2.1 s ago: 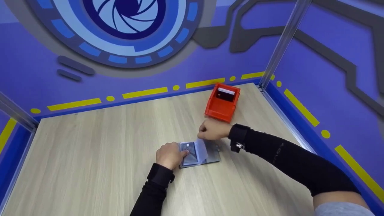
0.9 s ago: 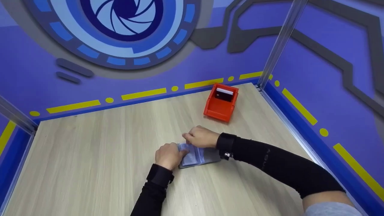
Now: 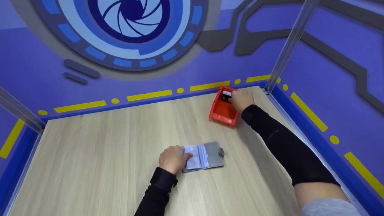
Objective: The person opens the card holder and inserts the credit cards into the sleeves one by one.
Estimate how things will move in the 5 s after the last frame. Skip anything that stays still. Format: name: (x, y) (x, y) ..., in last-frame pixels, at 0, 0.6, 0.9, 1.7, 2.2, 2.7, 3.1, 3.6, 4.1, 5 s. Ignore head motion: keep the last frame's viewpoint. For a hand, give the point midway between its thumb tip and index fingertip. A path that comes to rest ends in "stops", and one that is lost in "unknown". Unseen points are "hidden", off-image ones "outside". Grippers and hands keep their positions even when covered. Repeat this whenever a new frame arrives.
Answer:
black credit card: (226, 98) (225, 98) (225, 97) (226, 95) (209, 151) (209, 155) (208, 158) (205, 156) stops
right hand: (233, 101) (232, 99) (234, 97) (232, 101) (216, 149) (217, 152) (216, 155) (214, 155) (212, 153) (210, 153)

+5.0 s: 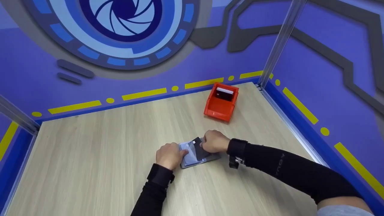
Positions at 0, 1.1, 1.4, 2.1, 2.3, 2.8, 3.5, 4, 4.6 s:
black credit card: (200, 149) (191, 153) (191, 153) (191, 153) (191, 153) (191, 153) (191, 153) (191, 153) hidden
right hand: (206, 148) (202, 152) (208, 145) (209, 144) (210, 143) (221, 147) (224, 145) (209, 143) (191, 149)

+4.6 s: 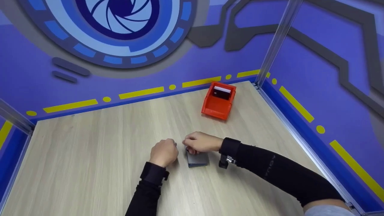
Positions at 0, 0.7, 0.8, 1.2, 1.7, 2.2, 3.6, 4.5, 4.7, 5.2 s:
grey card holder: (197, 158) (196, 157) (196, 157) (197, 153) (196, 152) stops
left hand: (178, 149) (186, 155) (186, 156) (187, 157) (187, 158) (187, 158) (188, 154) stops
right hand: (189, 148) (192, 158) (193, 159) (201, 149) (201, 150) (203, 145) (196, 148) (208, 150) (207, 151) (204, 155)

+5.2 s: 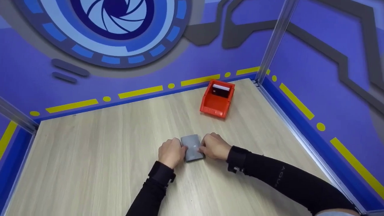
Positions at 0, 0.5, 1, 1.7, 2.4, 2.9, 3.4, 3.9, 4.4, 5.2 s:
right hand: (202, 154) (203, 153) (212, 145) (202, 144) (195, 149) (195, 149) (194, 149) (191, 152) (195, 148) (197, 148)

